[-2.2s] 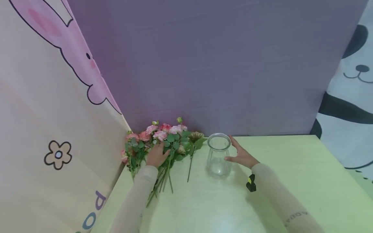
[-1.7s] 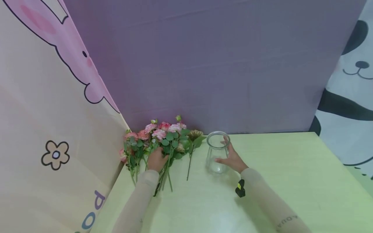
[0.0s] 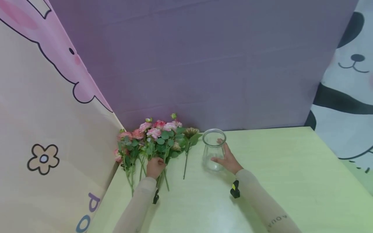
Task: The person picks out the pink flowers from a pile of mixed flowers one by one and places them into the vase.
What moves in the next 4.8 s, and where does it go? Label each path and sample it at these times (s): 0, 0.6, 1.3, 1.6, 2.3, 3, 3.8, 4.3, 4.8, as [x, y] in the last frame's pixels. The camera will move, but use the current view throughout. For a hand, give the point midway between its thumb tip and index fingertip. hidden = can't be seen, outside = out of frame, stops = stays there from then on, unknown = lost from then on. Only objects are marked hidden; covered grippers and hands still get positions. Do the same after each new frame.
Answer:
pink peony spray with bud: [168, 134] [169, 134] [169, 131] [170, 130] [170, 123] [171, 117] [177, 108] [190, 100] [200, 98]
left hand: [166, 163] [167, 164] [168, 162] [170, 161] [172, 155] [174, 149] [181, 142] [192, 137] [201, 136]
right hand: [216, 148] [216, 148] [216, 148] [217, 149] [216, 148] [222, 142] [219, 132] [208, 130] [202, 126]

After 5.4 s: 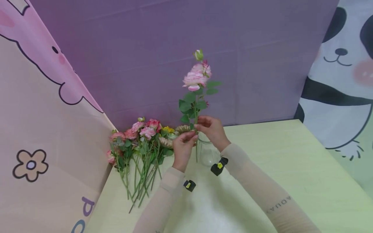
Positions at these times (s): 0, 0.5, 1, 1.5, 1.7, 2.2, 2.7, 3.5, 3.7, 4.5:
pink peony spray with bud: [197, 94] [198, 92] [204, 88] [211, 80] [215, 76] [215, 79] [213, 87] [205, 100] [202, 103] [197, 111]
left hand: [198, 133] [197, 134] [192, 139] [179, 148] [173, 152] [158, 160] [148, 162] [145, 163] [145, 163] [147, 166]
right hand: [196, 122] [196, 120] [199, 114] [203, 107] [206, 105] [209, 105] [210, 111] [209, 121] [207, 123] [204, 132]

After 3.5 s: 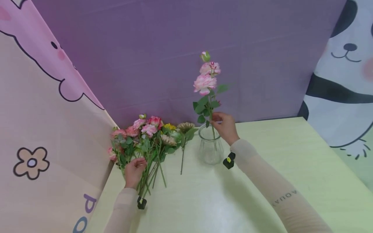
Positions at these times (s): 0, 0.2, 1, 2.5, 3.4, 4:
pink peony spray with bud: [207, 97] [204, 101] [198, 109] [195, 119] [196, 119] [189, 117]
pink peony spray with bud: [148, 135] [148, 135] [148, 135] [147, 135] [142, 127] [146, 117]
left hand: [147, 161] [147, 161] [149, 164] [149, 164] [148, 153] [154, 147]
right hand: [211, 119] [210, 121] [207, 130] [207, 135] [209, 130] [212, 129]

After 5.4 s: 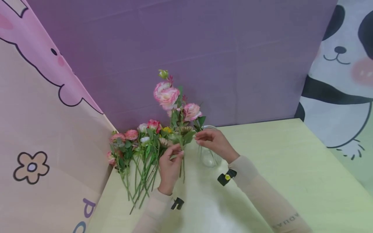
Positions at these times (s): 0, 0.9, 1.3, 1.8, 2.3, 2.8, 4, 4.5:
pink peony spray with bud: [173, 109] [196, 112] [200, 112] [203, 110] [213, 96] [223, 82] [238, 70] [233, 77]
left hand: [184, 148] [197, 150] [198, 151] [199, 155] [195, 160] [183, 163] [163, 173] [155, 176]
right hand: [197, 139] [196, 142] [198, 143] [201, 139] [209, 129] [216, 118] [225, 106] [223, 110]

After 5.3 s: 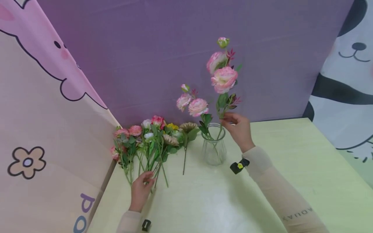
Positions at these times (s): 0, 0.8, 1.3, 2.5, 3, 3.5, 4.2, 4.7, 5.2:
pink peony spray with bud: [224, 91] [220, 101] [230, 108] [232, 104] stops
pale pink single rose: [146, 139] [146, 139] [146, 139] [146, 139] [146, 139] [142, 135] [145, 122] [157, 113] [172, 112]
left hand: [155, 175] [152, 175] [149, 174] [139, 169] [140, 172] [140, 168] [149, 159] [160, 156] [173, 157]
right hand: [222, 118] [220, 126] [219, 126] [222, 127] [225, 126] [227, 126] [228, 125] [227, 126] [220, 129]

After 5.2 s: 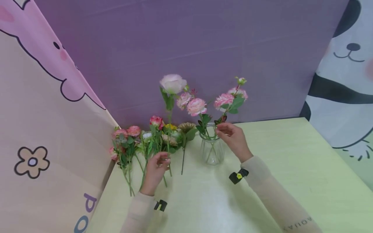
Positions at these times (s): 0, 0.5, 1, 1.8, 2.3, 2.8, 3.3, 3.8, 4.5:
pale pink single rose: [170, 113] [194, 117] [210, 121] [218, 119] [220, 115] [224, 105] [228, 90] [237, 75] [248, 75]
left hand: [171, 157] [188, 161] [200, 167] [206, 166] [197, 166] [176, 166] [162, 167] stops
right hand: [217, 130] [208, 136] [207, 138] [210, 138] [212, 134] [215, 126] [218, 115] [223, 103] [230, 96]

